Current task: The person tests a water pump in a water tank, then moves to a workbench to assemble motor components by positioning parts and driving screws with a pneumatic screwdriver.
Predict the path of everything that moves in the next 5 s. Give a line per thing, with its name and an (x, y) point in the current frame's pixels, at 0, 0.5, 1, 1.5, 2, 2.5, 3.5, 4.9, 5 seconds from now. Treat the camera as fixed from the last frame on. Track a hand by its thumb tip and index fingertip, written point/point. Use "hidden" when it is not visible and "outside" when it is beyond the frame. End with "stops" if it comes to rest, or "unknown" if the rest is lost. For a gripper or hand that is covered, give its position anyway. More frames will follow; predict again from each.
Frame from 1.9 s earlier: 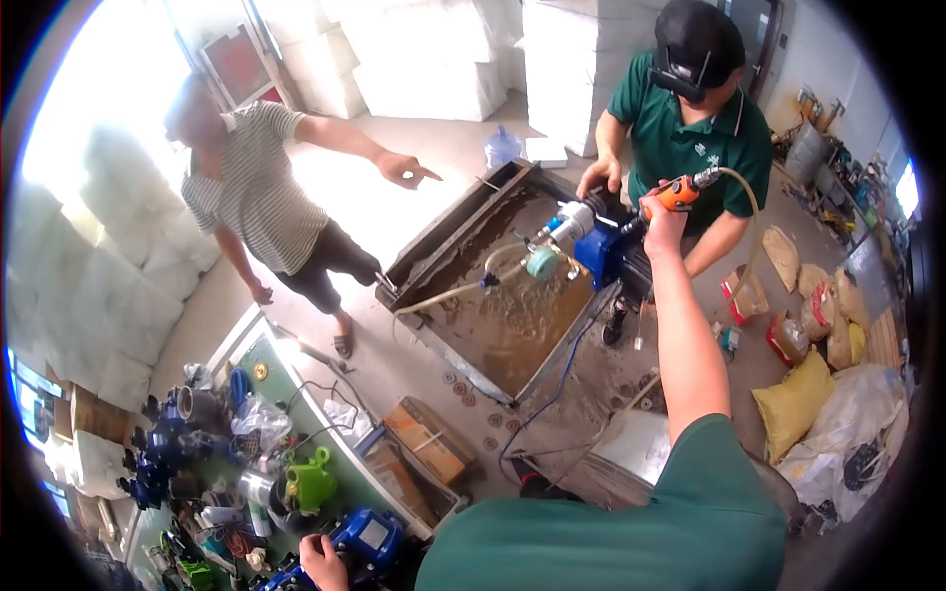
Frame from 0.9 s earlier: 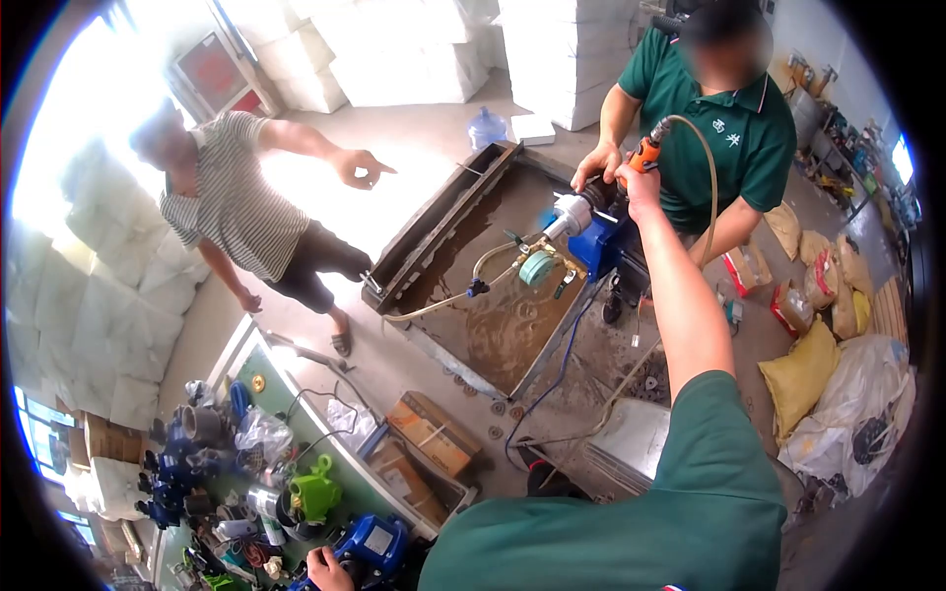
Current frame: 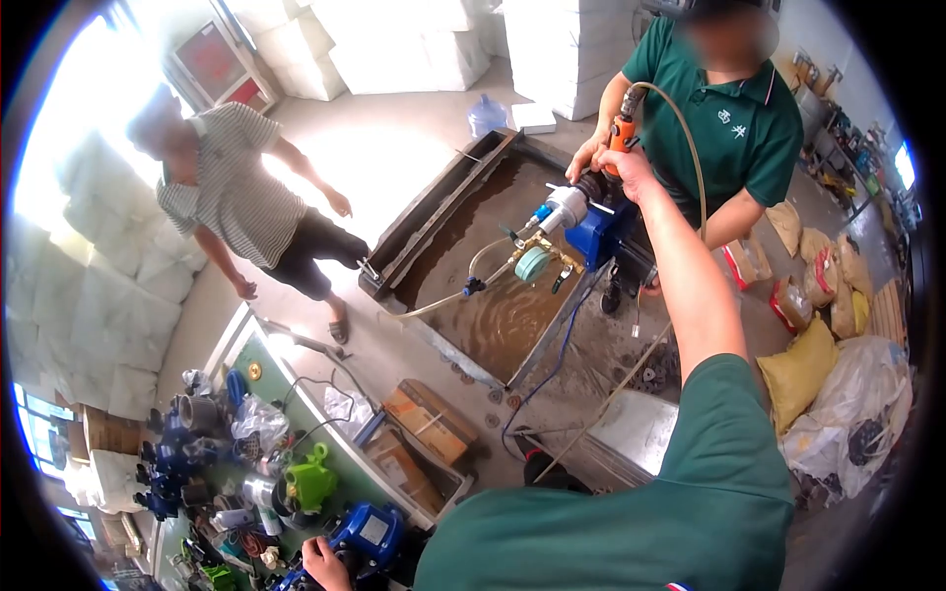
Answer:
orange pneumatic screwdriver with air hose: (621, 137) (615, 135) (600, 135) (605, 136) (600, 134) (606, 132) (629, 128) (492, 387) (456, 403)
right hand: (601, 160)/(600, 156) (595, 161)/(596, 158) (588, 161)/(582, 148) (588, 155)/(586, 153) (585, 155)/(584, 151) (587, 155)/(588, 153) (604, 136)/(613, 117) (478, 379)/(479, 379) (441, 401)/(444, 394)

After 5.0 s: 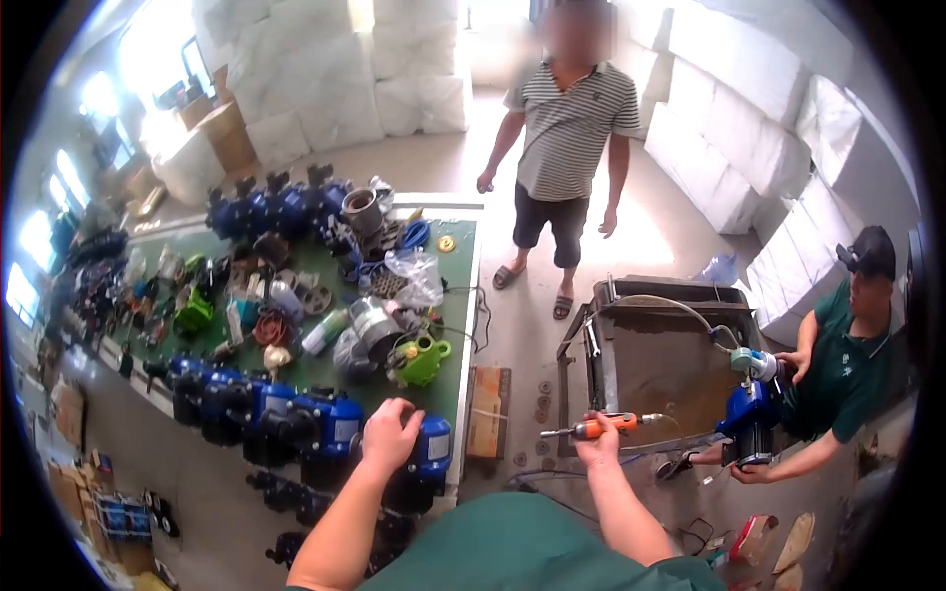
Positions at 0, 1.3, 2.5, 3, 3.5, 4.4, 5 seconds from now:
orange pneumatic screwdriver with air hose: (603, 426) (636, 448) stops
right hand: (598, 415)/(601, 412) (630, 435)/(634, 437) stops

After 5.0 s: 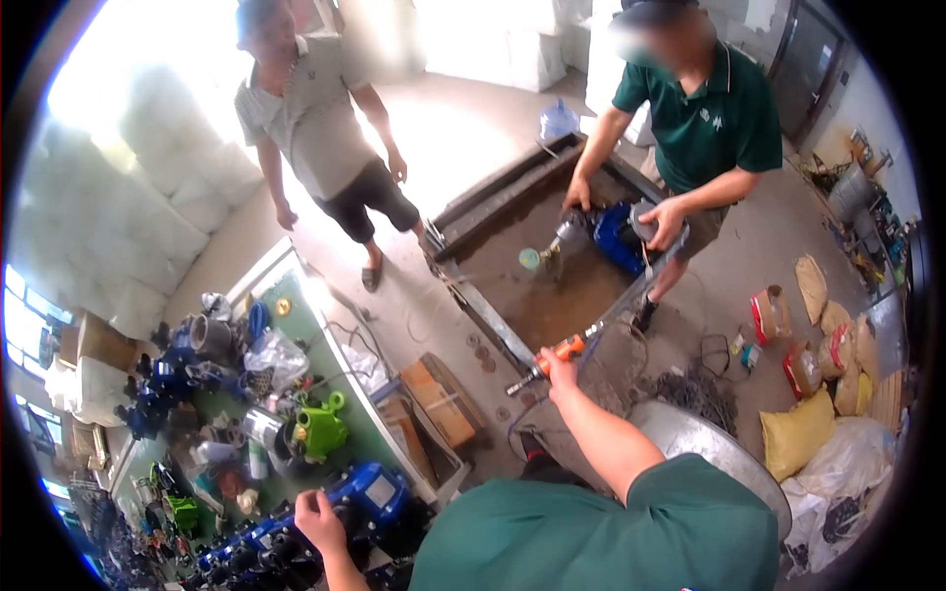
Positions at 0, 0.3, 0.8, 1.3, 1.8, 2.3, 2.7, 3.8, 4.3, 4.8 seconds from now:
orange pneumatic screwdriver with air hose: (559, 356) (557, 358) (557, 357) (558, 357) (559, 358) (511, 414) (443, 514) outside hidden hidden
left hand: (319, 494)/(318, 496) (320, 495)/(319, 498) (319, 495)/(319, 499) (318, 494)/(316, 495) (319, 495)/(318, 497) (318, 497)/(320, 497) (394, 543)/(375, 529) outside unknown
right hand: (542, 349)/(548, 350) (543, 351)/(547, 352) (542, 351)/(546, 352) (543, 351)/(545, 354) (546, 351)/(548, 352) (496, 415)/(500, 399) (424, 522)/(414, 497) (453, 570)/(428, 555) outside outside/(473, 585)

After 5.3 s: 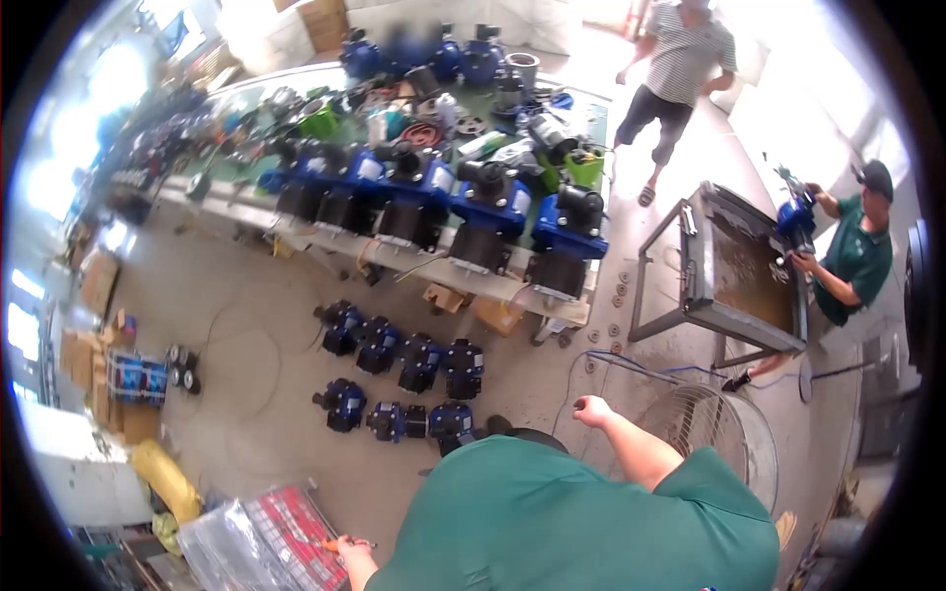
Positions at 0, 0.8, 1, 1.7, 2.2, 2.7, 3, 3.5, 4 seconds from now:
orange pneumatic screwdriver with air hose: (340, 547) hidden hidden (357, 431) hidden hidden hidden hidden (329, 534)
left hand: (342, 535)/(344, 537) (349, 451)/(350, 456) (360, 439)/(360, 445) (365, 426)/(367, 433) (462, 354)/(461, 357) (476, 327)/(474, 329) (463, 342)/(460, 344) (403, 432)/(400, 432) (343, 517)/(341, 517)
right hand: (573, 417)/(575, 407) (551, 435)/(559, 425) (631, 376)/(640, 367) (600, 272)/(595, 272) (574, 265)/(571, 259) (563, 245)/(561, 241) (571, 257)/(567, 253) (595, 401)/(595, 408) (552, 430)/(558, 426)

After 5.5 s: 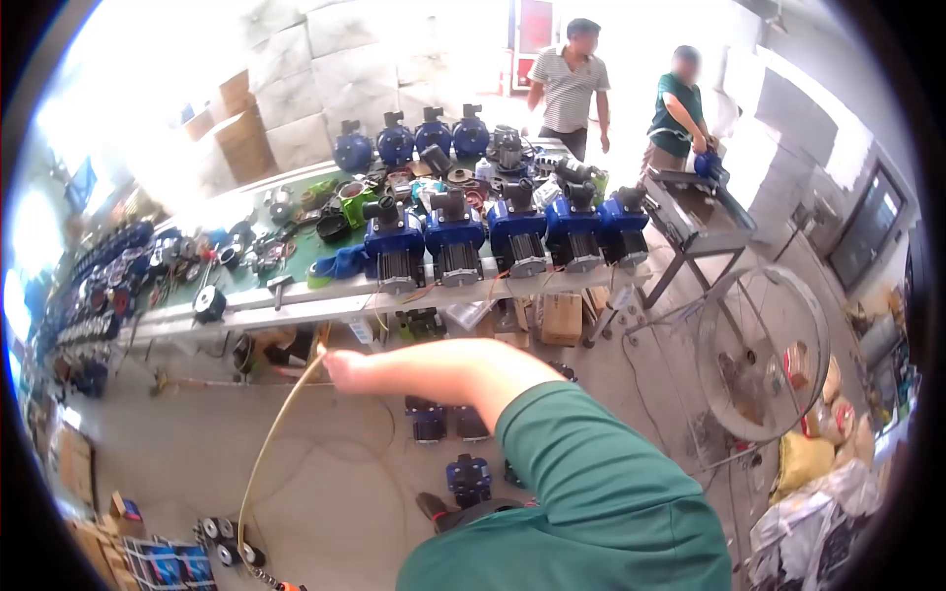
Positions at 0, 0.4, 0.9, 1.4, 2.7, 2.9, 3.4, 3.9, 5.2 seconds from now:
orange pneumatic screwdriver with air hose: (291, 587) (215, 506) (224, 428) (213, 361) (284, 308) (286, 309) (273, 286) (276, 280) (268, 274)
left hand: (323, 590)/(300, 578) (243, 518)/(229, 506) (232, 446)/(227, 435) (200, 383)/(202, 367) (202, 318)/(204, 300) (201, 313)/(202, 297) (201, 309)/(199, 290) (196, 322)/(194, 315) (196, 313)/(196, 310)
right hand: (354, 371)/(346, 359) (350, 352)/(338, 320) (285, 411)/(297, 401) (208, 366)/(215, 358) (284, 305)/(290, 308) (287, 305)/(293, 307) (272, 282)/(279, 287) (275, 275)/(282, 281) (241, 292)/(245, 288)

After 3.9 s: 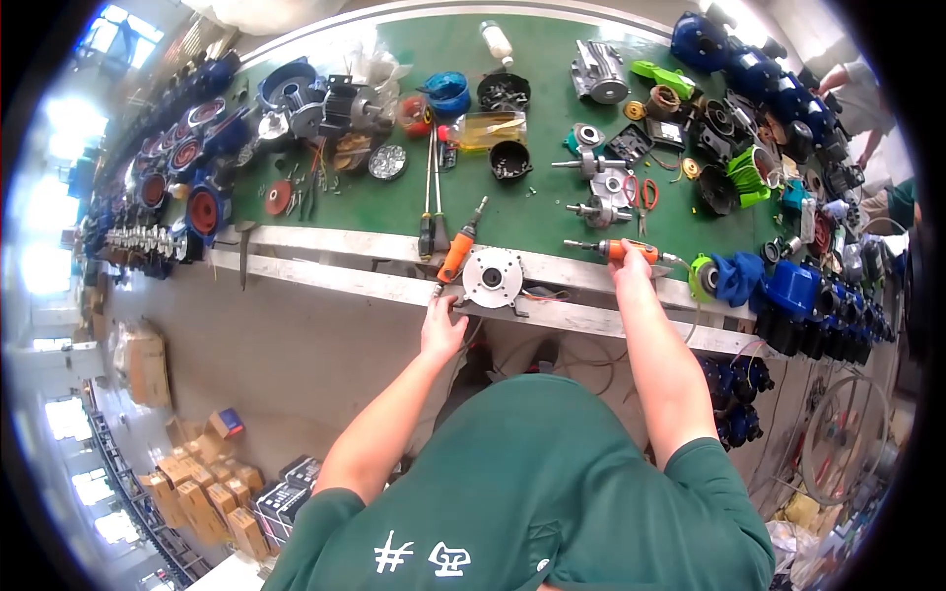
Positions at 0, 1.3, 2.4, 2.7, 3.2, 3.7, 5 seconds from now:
small metal screw: hidden hidden hidden hidden hidden (328, 196) (468, 247)
left hand: (465, 318)/(451, 297) (468, 305)/(462, 295) (390, 266)/(386, 270) (353, 218)/(351, 215) (323, 188)/(320, 183) (334, 200)/(332, 196) (464, 246)/(462, 241)
right hand: (624, 239)/(629, 247) (587, 283)/(589, 271) (452, 254)/(462, 231) (454, 257)/(464, 240) (454, 256)/(460, 239) (450, 240)/(456, 220) (523, 291)/(523, 287)

